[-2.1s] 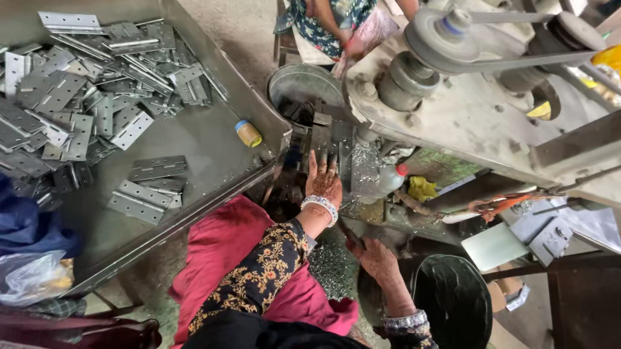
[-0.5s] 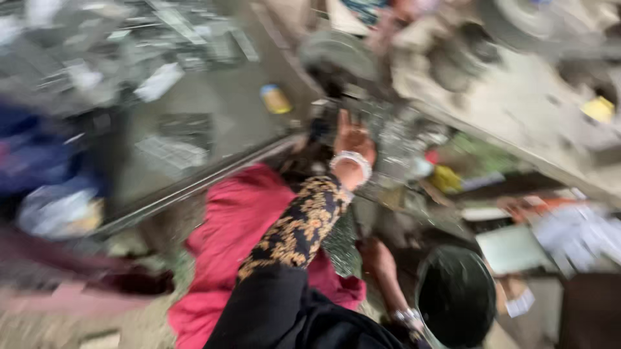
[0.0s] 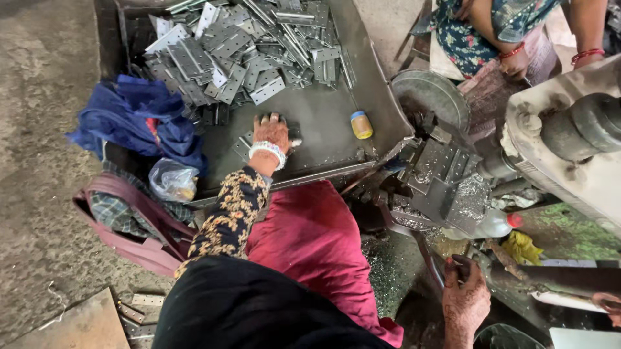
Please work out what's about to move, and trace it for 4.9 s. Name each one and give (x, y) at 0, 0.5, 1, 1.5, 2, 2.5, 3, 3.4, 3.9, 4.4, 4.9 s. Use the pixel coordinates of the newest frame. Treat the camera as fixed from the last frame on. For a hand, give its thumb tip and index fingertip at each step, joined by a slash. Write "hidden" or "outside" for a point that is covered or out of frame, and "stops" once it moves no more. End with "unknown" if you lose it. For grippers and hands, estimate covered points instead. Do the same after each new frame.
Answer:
metal machine lever: (427, 254) (420, 264) (430, 258) (418, 268) (414, 261) (420, 249) (421, 247) (421, 253) (433, 255) (429, 246) (416, 248)
steel hinge: (453, 165) (453, 165) (453, 165) (453, 165) (453, 165) (461, 150) hidden hidden hidden hidden hidden
steel hinge: (283, 134) (327, 146) (426, 204) (438, 187) (437, 186) (442, 175) (447, 162) (445, 170) (456, 189) (439, 184) (432, 178)
left hand: (297, 131)/(285, 116) (329, 150)/(329, 147) (433, 227)/(432, 211) (446, 206)/(445, 181) (439, 202)/(441, 186) (435, 195)/(436, 183) (439, 178)/(445, 163) (434, 198)/(435, 185) (474, 206)/(476, 190) (441, 206)/(440, 189) (442, 196)/(442, 174)
right hand: (448, 260)/(457, 259) (431, 265)/(440, 264) (432, 265)/(449, 257) (413, 277)/(423, 280) (413, 263)/(417, 267) (416, 262)/(421, 264) (422, 267)/(425, 258) (429, 264)/(444, 258) (436, 256)/(450, 250) (430, 252)/(443, 246) (413, 258)/(422, 263)

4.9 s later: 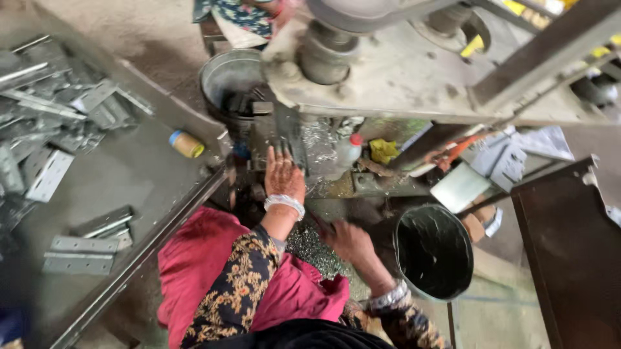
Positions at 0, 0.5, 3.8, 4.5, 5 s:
metal machine lever: (321, 225) (299, 210) (302, 179) (299, 180) (303, 187)
steel hinge: (285, 153) (283, 140) (300, 109) stops
steel hinge: (81, 255) hidden hidden hidden (88, 184)
left hand: (302, 166)/(287, 146) (284, 158)/(276, 146) unknown
right hand: (324, 237)/(336, 233) (307, 235)/(321, 234) (308, 200)/(318, 190) (312, 200)/(322, 184) (318, 207)/(330, 190)

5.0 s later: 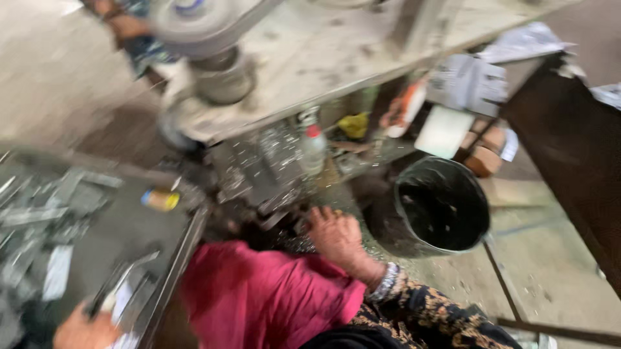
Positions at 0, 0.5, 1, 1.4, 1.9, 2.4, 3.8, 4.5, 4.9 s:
metal machine lever: (289, 219) (290, 221) (289, 218) (296, 214) (304, 212) (309, 223) (287, 209) stops
steel hinge: (254, 170) (254, 170) (254, 170) (254, 170) (254, 170) (228, 138) hidden hidden hidden
steel hinge: (109, 289) (264, 177) (269, 173) (269, 166) (270, 158) (270, 154) (279, 174) (277, 164) (272, 162)
left hand: (109, 288)/(97, 283) (270, 189)/(256, 170) (283, 185)/(261, 175) (272, 178)/(257, 166) (274, 170)/(263, 164) (268, 176)/(261, 164) (271, 183)/(272, 172) (278, 178)/(269, 175) (281, 176)/(263, 167)
right hand: (310, 232)/(316, 210) (310, 232)/(314, 204) (310, 232)/(315, 204) (319, 225)/(323, 203) (326, 223)/(335, 214) (330, 224)/(334, 218) (310, 196)/(315, 185) (311, 204)/(316, 182) (312, 205)/(317, 183)

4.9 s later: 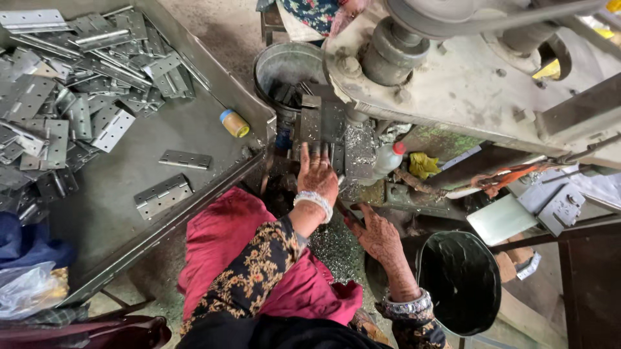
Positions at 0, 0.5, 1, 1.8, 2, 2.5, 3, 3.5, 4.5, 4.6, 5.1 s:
metal machine lever: (346, 213) (342, 235) (344, 228) (338, 231) (340, 218) (322, 193) (355, 205) (355, 205) (355, 210) (352, 208) (349, 222)
steel hinge: (326, 155) (328, 151) (330, 139) (328, 137) (336, 121) stops
steel hinge: (184, 159) (184, 159) (184, 159) (184, 159) (184, 159) (181, 148) (266, 171) (329, 159) (336, 153) (336, 152) (336, 148)
left hand: (340, 177)/(327, 158) (335, 169)/(325, 149) (326, 158)/(326, 137) (316, 142)/(315, 124) (260, 162)/(259, 150) (192, 153)/(184, 135) (272, 177)/(265, 168) (328, 176)/(333, 169) (337, 172)/(333, 161) (341, 171)/(333, 160) (336, 166)/(334, 151)
right hand: (348, 221)/(363, 203) (347, 242)/(357, 241) (345, 240)/(360, 230) (349, 246)/(356, 243) (365, 210)/(374, 203) (355, 188)/(368, 180) (324, 204)/(332, 187) (361, 180)/(377, 160) (354, 225)/(367, 215) (355, 224)/(368, 214) (352, 235)/(361, 230)

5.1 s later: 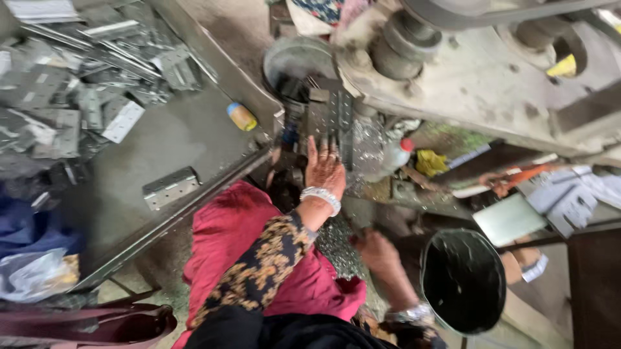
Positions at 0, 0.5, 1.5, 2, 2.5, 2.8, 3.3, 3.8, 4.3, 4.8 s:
metal machine lever: (349, 225) (352, 217) (346, 226) (355, 210) (350, 204) (353, 209) (353, 209) (349, 222) stops
steel hinge: (337, 145) (336, 138) (339, 118) (336, 167) (333, 155) (341, 156) (336, 140) (336, 141) (338, 138) (335, 128)
left hand: (337, 165)/(335, 148) (333, 166)/(335, 151) (337, 141)/(335, 124) (334, 177)/(338, 170) (343, 163)/(336, 152) (352, 171)/(340, 158) (334, 159)/(333, 151) (344, 165)/(334, 161) (337, 161)/(337, 145) (337, 151)/(336, 136)
right hand: (352, 237)/(362, 232) (353, 236)/(358, 226) (350, 241)/(356, 238) (362, 207)/(376, 194) (355, 211)/(366, 201) (355, 212)/(369, 200) (353, 219)/(366, 206) (350, 236)/(361, 229) (353, 239)/(359, 230) (350, 239)/(360, 237)

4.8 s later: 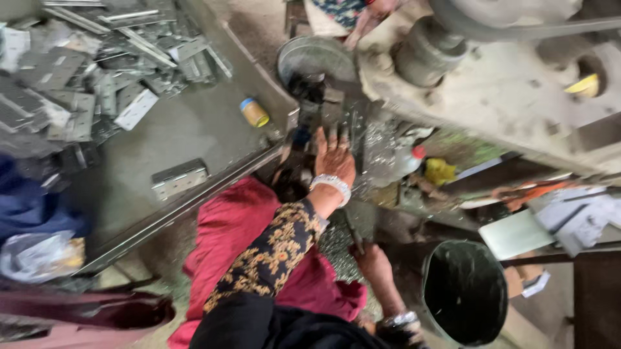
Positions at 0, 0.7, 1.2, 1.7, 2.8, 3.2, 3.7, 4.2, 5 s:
metal machine lever: (353, 233) (359, 221) (358, 209) (358, 209) (356, 234) (353, 238) (356, 232) (359, 224) (354, 230)
steel hinge: (347, 132) (353, 117) (353, 117) (353, 117) (353, 117) (353, 117) (356, 108) (357, 101) hidden
steel hinge: (180, 178) (180, 178) (186, 159) (201, 158) (347, 149) (348, 148) (348, 144) (351, 135) (350, 122)
left hand: (348, 156)/(347, 140) (261, 165)/(265, 153) (190, 173)/(183, 133) (195, 159)/(180, 142) (351, 172)/(343, 160) (344, 175)/(341, 160) (346, 167)/(345, 151) (347, 158)/(345, 146) (348, 147)/(350, 134)
right hand: (353, 246)/(363, 244) (372, 225)/(379, 217) (373, 200)/(384, 193) (368, 208)/(381, 199) (357, 241)/(369, 234) (351, 248)/(362, 244) (356, 244)/(368, 244) (360, 246)/(366, 241) (354, 244)/(370, 233)

